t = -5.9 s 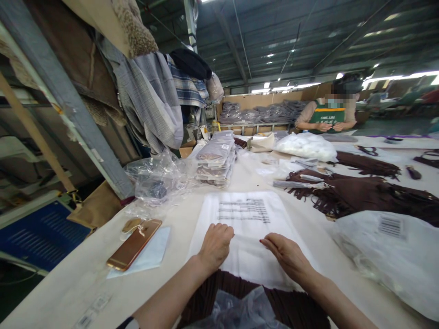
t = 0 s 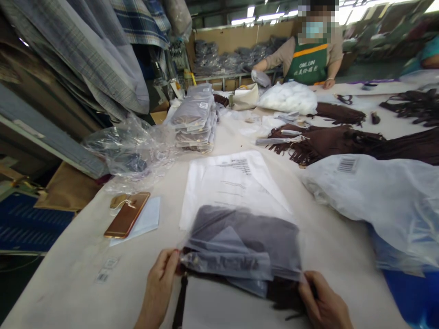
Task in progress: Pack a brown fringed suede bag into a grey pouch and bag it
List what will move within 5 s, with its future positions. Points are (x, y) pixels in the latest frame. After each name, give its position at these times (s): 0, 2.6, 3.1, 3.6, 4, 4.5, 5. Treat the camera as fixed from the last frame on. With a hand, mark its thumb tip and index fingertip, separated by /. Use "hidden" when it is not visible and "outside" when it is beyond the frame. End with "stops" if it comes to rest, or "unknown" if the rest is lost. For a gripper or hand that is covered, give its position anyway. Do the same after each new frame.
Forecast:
brown fringed suede bag: (241, 251) hidden (239, 227) (241, 227) (245, 222) (244, 213) (240, 216)
translucent printed plastic bag: (240, 228) (243, 218) (236, 209) (236, 210) (240, 209) (239, 205) (239, 214)
left hand: (177, 257)/(177, 261) (205, 264)/(212, 253) (187, 252)/(195, 237) (198, 245)/(200, 241) (184, 250)/(192, 252) (183, 254)/(189, 260) (183, 246)/(188, 252)

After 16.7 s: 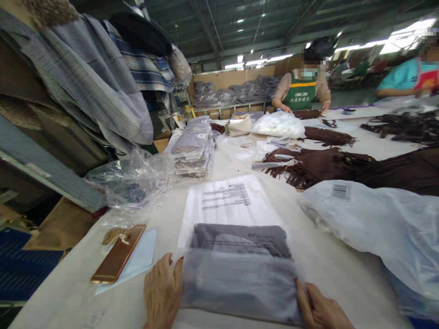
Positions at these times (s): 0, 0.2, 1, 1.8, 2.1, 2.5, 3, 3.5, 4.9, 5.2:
brown fringed suede bag: (240, 267) (240, 266) hidden hidden hidden (235, 257) (242, 263) (241, 263) hidden hidden
translucent printed plastic bag: (239, 276) (238, 276) hidden hidden hidden (237, 265) (243, 274) (239, 272) hidden hidden
strip of clear tape: hidden hidden hidden outside outside outside (330, 281) (278, 244) (256, 251) (256, 251)
left hand: (179, 260)/(173, 257) (216, 277)/(222, 259) unknown

